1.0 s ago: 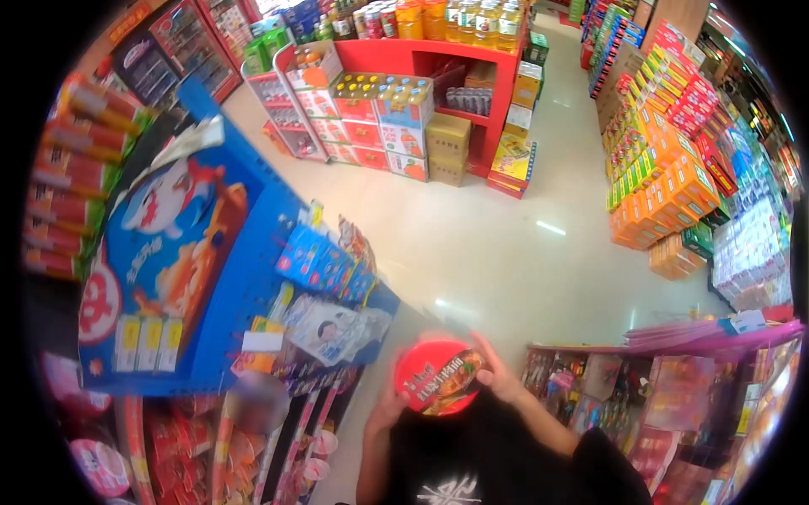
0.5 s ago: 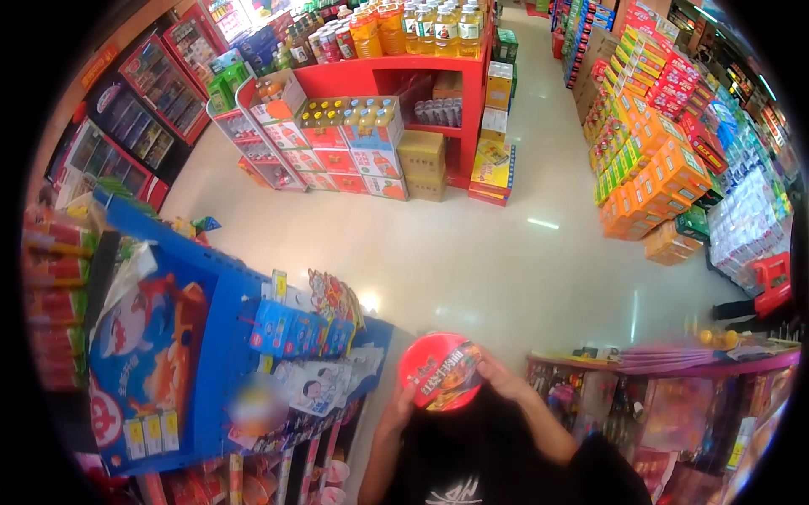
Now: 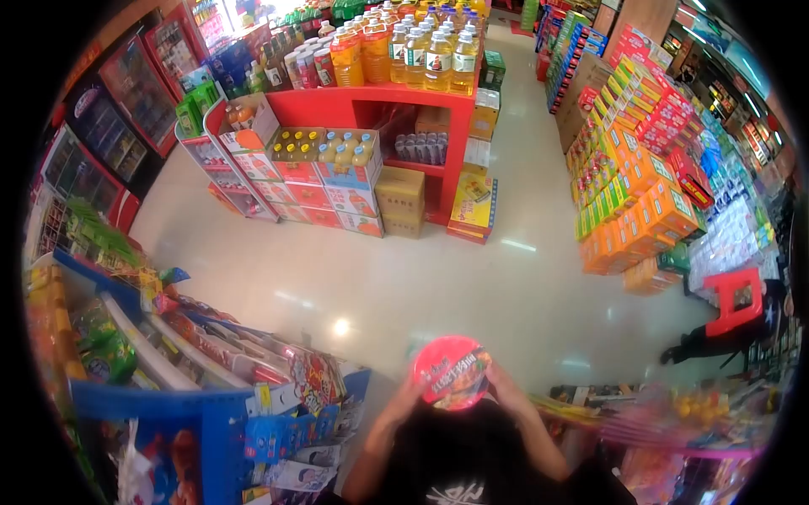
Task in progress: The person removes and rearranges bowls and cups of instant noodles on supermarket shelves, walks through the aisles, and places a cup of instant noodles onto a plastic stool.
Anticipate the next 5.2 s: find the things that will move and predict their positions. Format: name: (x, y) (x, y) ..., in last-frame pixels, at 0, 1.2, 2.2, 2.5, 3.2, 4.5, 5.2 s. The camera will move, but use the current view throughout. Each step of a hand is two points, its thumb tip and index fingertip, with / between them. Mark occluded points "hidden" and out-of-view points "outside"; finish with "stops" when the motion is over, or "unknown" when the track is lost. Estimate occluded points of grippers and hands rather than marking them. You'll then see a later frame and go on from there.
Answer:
red instant noodle cup: (451, 372) (394, 191) (408, 157) (442, 183) (533, 296) (533, 325) (495, 371)
red plastic stool: (734, 300) (734, 300) (734, 300) (734, 300) (734, 300) (522, 310) (479, 366)
left hand: (422, 377)/(427, 356) (363, 150)/(374, 161) (390, 112)/(392, 119) (430, 141)/(431, 146) (547, 262)/(539, 259) (453, 357)/(448, 363) (397, 477)/(396, 477)
right hand: (488, 364)/(473, 354) (415, 143)/(407, 156) (417, 121)/(421, 133) (451, 147)/(464, 158) (555, 284)/(550, 285) (533, 348)/(516, 339) (488, 400)/(468, 390)

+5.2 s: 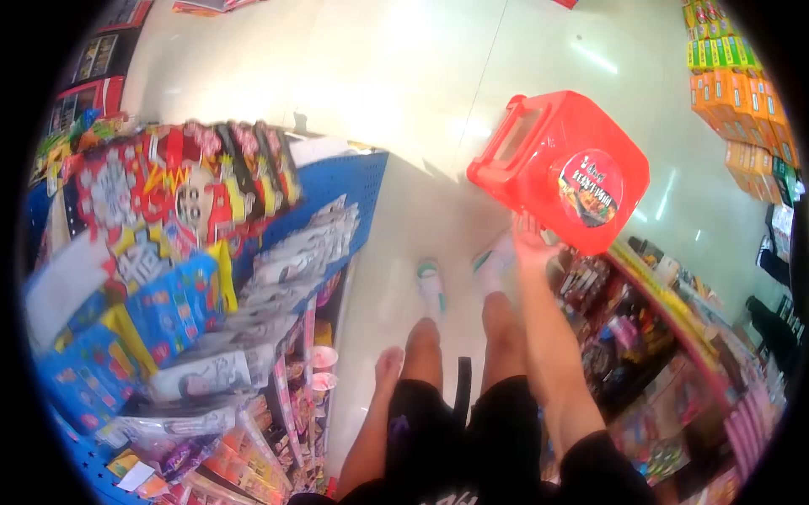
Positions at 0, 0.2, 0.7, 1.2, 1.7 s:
red instant noodle cup: (590, 188) (583, 208) (532, 265) (473, 329) (428, 368)
red plastic stool: (565, 169) (545, 195) (494, 266) (442, 330) (403, 368)
left hand: (396, 352)/(396, 348) (370, 357)/(372, 353) (386, 404)/(385, 401) (388, 433)/(389, 429) (395, 460)/(399, 455)
right hand: (570, 239)/(538, 209) (560, 268)/(527, 239) (520, 320)/(491, 295) (466, 378)/(446, 351) (427, 403)/(410, 379)

